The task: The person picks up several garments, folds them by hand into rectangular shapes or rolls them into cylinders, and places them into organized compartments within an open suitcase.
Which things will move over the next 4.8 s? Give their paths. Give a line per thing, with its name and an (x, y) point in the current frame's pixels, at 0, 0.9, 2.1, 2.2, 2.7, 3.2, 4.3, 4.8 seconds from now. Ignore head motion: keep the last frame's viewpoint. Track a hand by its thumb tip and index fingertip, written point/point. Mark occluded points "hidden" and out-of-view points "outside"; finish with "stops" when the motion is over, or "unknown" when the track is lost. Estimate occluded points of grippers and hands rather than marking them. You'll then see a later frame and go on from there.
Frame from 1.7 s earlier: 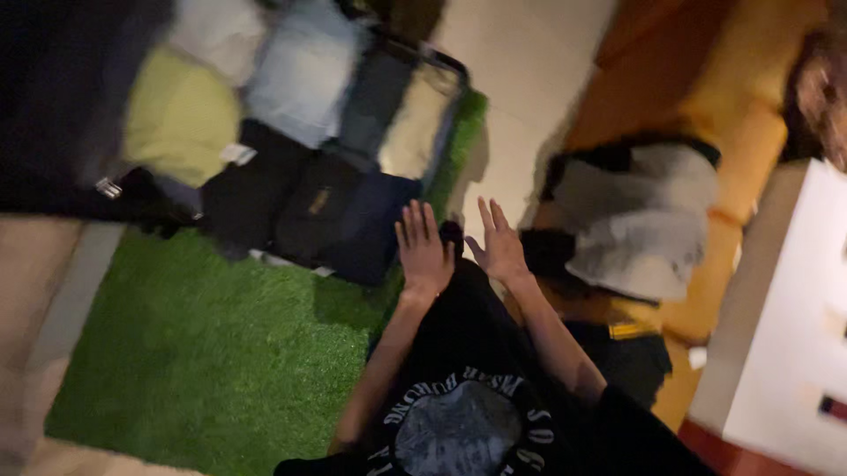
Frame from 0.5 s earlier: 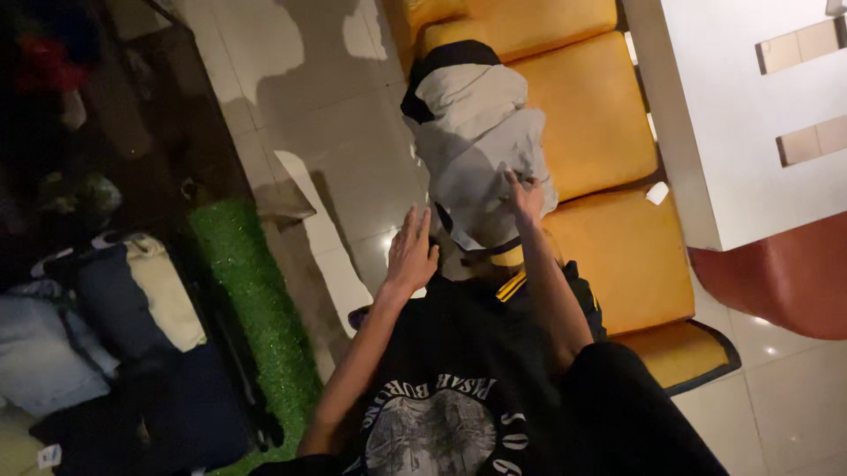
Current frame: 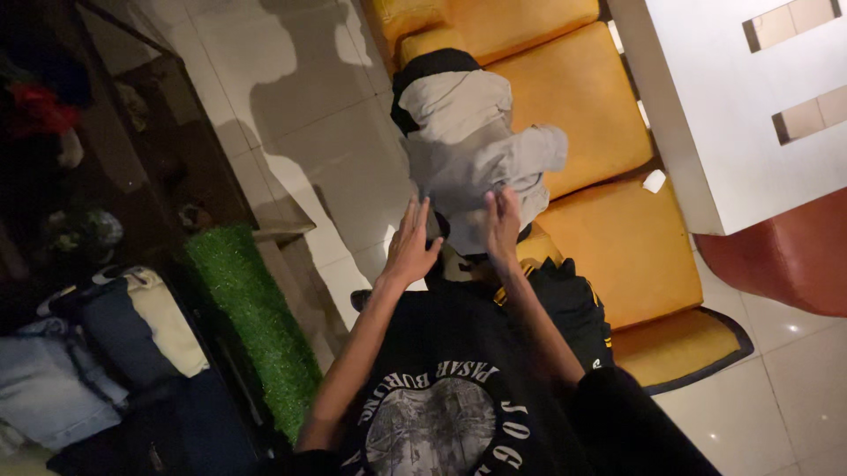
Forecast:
gray trousers: (487, 177) (399, 355) outside outside outside outside outside outside
left hand: (443, 239)/(424, 193) (361, 354)/(352, 321) (489, 467)/(430, 400) outside/(401, 441) outside outside outside outside
right hand: (490, 196)/(494, 201) (438, 297)/(432, 289) outside outside (491, 471)/(448, 437) (384, 409)/(380, 401) outside (371, 369)/(324, 355)

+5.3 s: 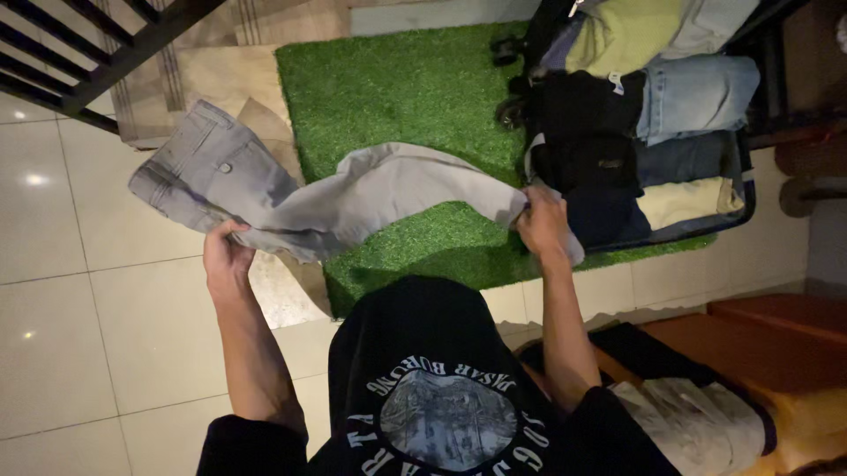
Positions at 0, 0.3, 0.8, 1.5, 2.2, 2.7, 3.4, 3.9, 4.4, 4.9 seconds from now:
gray trousers: (355, 198) (358, 206) (354, 205) (365, 215) (369, 220) (369, 222) (358, 223) stops
left hand: (242, 227)/(239, 212) (241, 228)/(235, 221) (254, 246)/(235, 215) (407, 235)/(382, 184) (395, 239)/(403, 228) (415, 260)/(420, 219) (488, 269)/(486, 211) (494, 242)/(492, 208) (464, 210)/(469, 190) (471, 198)/(484, 189)
right hand: (526, 210)/(522, 192) (508, 234)/(525, 202) (535, 222)/(537, 211) (557, 223)/(560, 216) (567, 219)/(568, 215) (559, 224)/(564, 229) (527, 223)/(535, 205) (540, 206)/(518, 195) (469, 261)/(490, 217) (525, 224)/(524, 208)

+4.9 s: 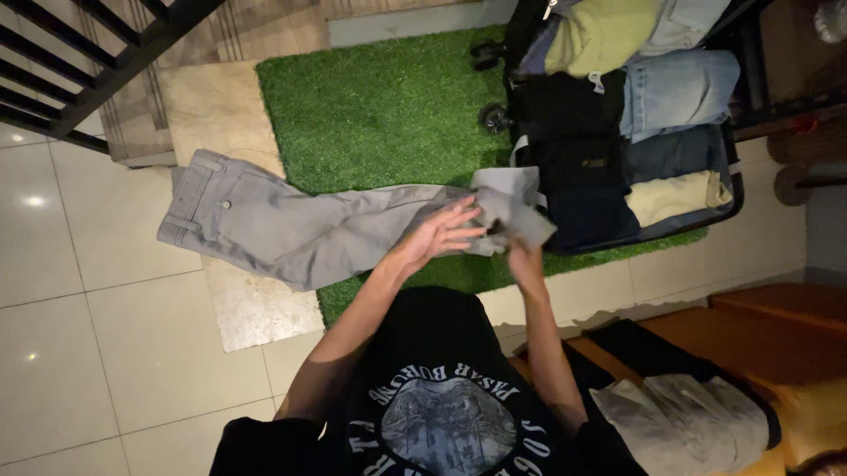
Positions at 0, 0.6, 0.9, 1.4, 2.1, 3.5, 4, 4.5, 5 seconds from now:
gray trousers: (347, 233) (403, 232) (409, 234) (416, 231) (409, 225) (405, 224) (392, 220) (367, 231) (334, 253)
left hand: (455, 207)/(470, 197) (381, 256)/(365, 215) (279, 237)/(224, 225) (227, 226)/(203, 212) (345, 215)/(340, 185) (443, 250)/(456, 201) (459, 214)/(464, 196) (444, 211)/(423, 178) (401, 242)/(389, 213)
right hand: (513, 230)/(512, 215) (654, 238)/(641, 220) (635, 228)/(628, 221) (631, 225)/(642, 217) (629, 228)/(642, 220) (649, 219)/(644, 226) (639, 237)/(639, 245) (586, 224)/(618, 203) (481, 249)/(498, 217)

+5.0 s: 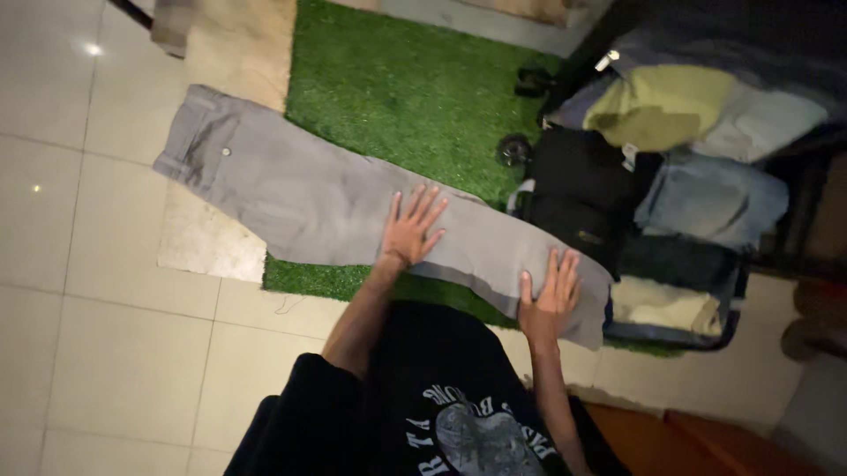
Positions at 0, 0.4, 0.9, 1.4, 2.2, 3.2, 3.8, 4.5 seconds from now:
gray trousers: (377, 214) (369, 221) (392, 207) (402, 205) (406, 208) (453, 208) (436, 215) (433, 222)
left hand: (444, 231)/(445, 198) (353, 190)/(350, 156) (363, 149)/(369, 144) (367, 158)/(351, 121) (229, 184)/(204, 158) (382, 199)/(362, 159) (474, 243)/(478, 202) (553, 235)/(552, 225)
right hand: (525, 274)/(555, 250) (529, 273)/(557, 251) (444, 193)/(446, 174) (441, 194)/(460, 168) (431, 220)/(450, 188) (579, 297)/(595, 293) (619, 338)/(622, 336) (619, 333)/(621, 332)

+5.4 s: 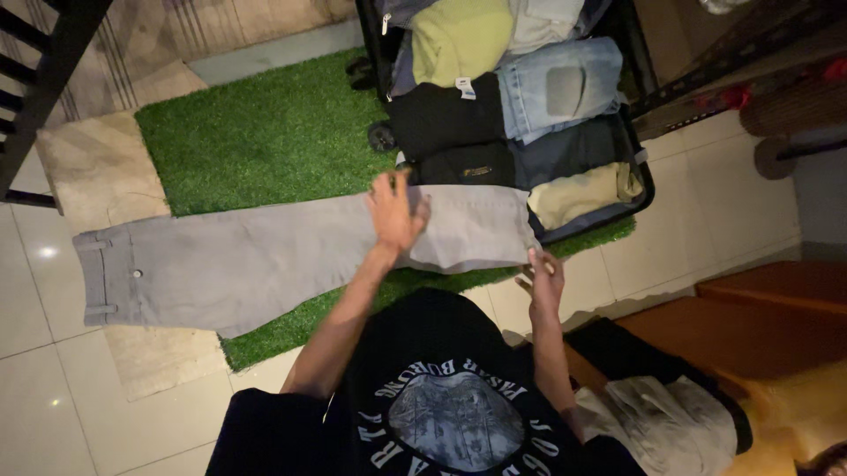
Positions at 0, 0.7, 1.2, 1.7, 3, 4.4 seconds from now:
gray trousers: (307, 251) (313, 246) (311, 247) (310, 247) (310, 249) (346, 233)
left hand: (425, 200)/(406, 169) (470, 240)/(457, 196) (470, 241)/(457, 199) (468, 237)/(457, 196) (468, 239)/(457, 199) (418, 231)/(406, 200)
right hand: (533, 252)/(542, 252) (507, 243)/(516, 239) (501, 239)/(514, 239) (496, 236)/(513, 230) (503, 250)/(500, 235) (545, 217)/(559, 203)

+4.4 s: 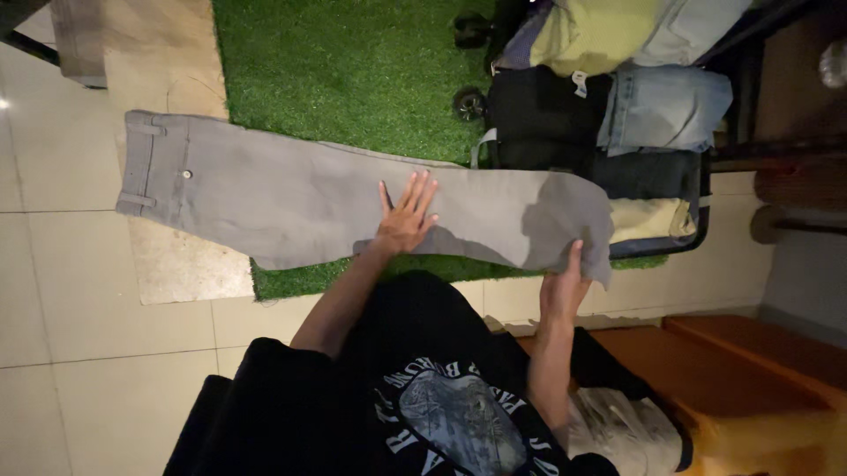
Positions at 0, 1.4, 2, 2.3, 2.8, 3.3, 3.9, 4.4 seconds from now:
gray trousers: (364, 201) (361, 204) (332, 195) (340, 192) (346, 196) (348, 194) (344, 195) (335, 194)
left hand: (435, 217)/(432, 182) (435, 230)/(431, 190) (394, 169)/(419, 164) (345, 176)/(380, 175) (371, 213)/(350, 185) (374, 218)/(370, 205) (354, 211)/(344, 199) (391, 219)/(378, 180)
right hand: (579, 244)/(591, 232) (534, 245)/(549, 222) (406, 225)/(407, 202) (383, 251)/(390, 202) (481, 231)/(496, 215) (493, 228)/(505, 222) (475, 237)/(491, 229) (451, 211)/(476, 178)

